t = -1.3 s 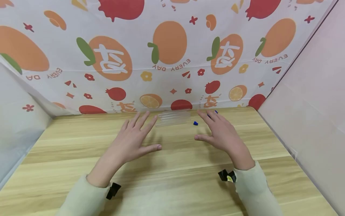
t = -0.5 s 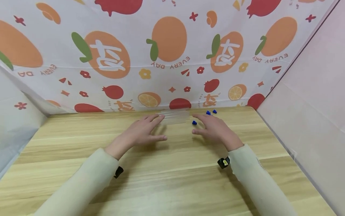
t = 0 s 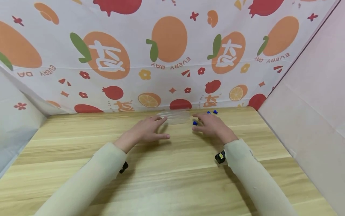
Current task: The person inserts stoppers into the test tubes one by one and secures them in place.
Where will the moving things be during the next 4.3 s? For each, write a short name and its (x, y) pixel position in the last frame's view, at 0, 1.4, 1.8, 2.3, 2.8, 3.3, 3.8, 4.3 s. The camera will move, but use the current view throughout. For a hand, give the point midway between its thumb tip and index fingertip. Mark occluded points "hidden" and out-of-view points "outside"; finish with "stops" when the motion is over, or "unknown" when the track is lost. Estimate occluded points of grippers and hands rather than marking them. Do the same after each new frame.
clear test tube: (176, 122) (177, 124) (179, 125) (180, 128) (179, 127) (178, 129) (179, 134) (179, 136)
blue stopper: (195, 123) (195, 123) (195, 123) (196, 122) (197, 114) (198, 112) (194, 111) (190, 112)
left hand: (159, 127) (154, 129) (156, 128) (157, 129) (157, 134) (160, 139) (165, 143) (167, 143)
right hand: (184, 122) (184, 124) (185, 126) (186, 124) (186, 116) (187, 109) (184, 110) (181, 112)

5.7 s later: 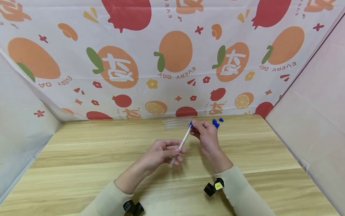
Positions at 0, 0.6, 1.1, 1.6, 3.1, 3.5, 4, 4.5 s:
clear test tube: (181, 147) (177, 149) (175, 152) (174, 154) (171, 154) (170, 155) (168, 156) (168, 159)
blue stopper: (191, 125) (189, 127) (188, 130) (188, 132) (170, 129) (169, 131) (170, 134) (169, 137)
left hand: (173, 148) (172, 148) (172, 149) (173, 150) (164, 146) (161, 147) (159, 149) (158, 151)
right hand: (184, 123) (183, 127) (182, 129) (181, 132) (166, 139) (163, 142) (163, 144) (163, 147)

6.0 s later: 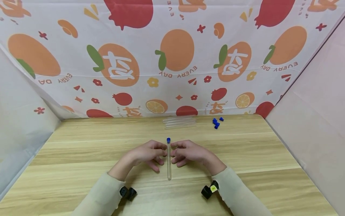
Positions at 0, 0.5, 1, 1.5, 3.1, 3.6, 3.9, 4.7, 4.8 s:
left hand: (157, 151) (156, 148) (155, 140) (156, 128) (164, 127) (167, 129) (168, 128) (164, 129) (164, 130)
right hand: (163, 149) (169, 142) (194, 128) (207, 127) (208, 129) (207, 130) (209, 129) (205, 127) (204, 125)

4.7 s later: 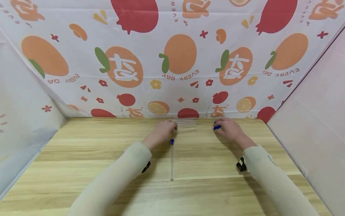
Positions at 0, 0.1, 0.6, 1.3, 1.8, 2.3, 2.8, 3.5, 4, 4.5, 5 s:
clear test tube: (182, 128) (182, 127) (178, 124) (176, 127) (182, 131) (189, 136) (190, 139) (187, 140) (186, 142) (185, 141) (183, 142)
blue stopper: (217, 128) (216, 126) (210, 121) (204, 122) (201, 121) (204, 116) (204, 117) (199, 119) (197, 120) (196, 120) (195, 123)
left hand: (165, 130) (165, 131) (165, 130) (166, 134) (172, 139) (178, 143) stops
right hand: (206, 129) (205, 128) (199, 120) (196, 121) (194, 119) (198, 115) (198, 115) (192, 117) (190, 119) (190, 119) (188, 122)

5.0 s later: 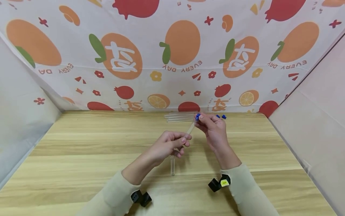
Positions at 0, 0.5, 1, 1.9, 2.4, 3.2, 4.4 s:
blue stopper: (198, 117) (196, 119) (195, 121) (198, 125) (198, 122) (199, 118) (197, 117)
right hand: (191, 116) (189, 119) (188, 123) (191, 126) (190, 123) (191, 117) (189, 118)

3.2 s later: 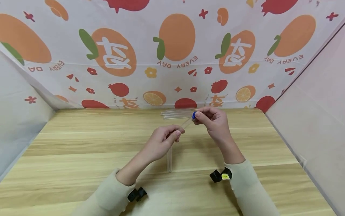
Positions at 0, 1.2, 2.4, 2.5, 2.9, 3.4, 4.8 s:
clear test tube: (178, 132) (178, 133) (178, 127) (178, 128) (181, 133) (176, 131) (184, 145)
blue stopper: (194, 115) (192, 114) (196, 111) (195, 112) (193, 113) (185, 109) (182, 122)
left hand: (173, 133) (175, 131) (171, 129) (171, 129) (174, 134) (170, 130) (174, 142)
right hand: (186, 114) (184, 115) (190, 111) (189, 112) (187, 111) (183, 113) (175, 131)

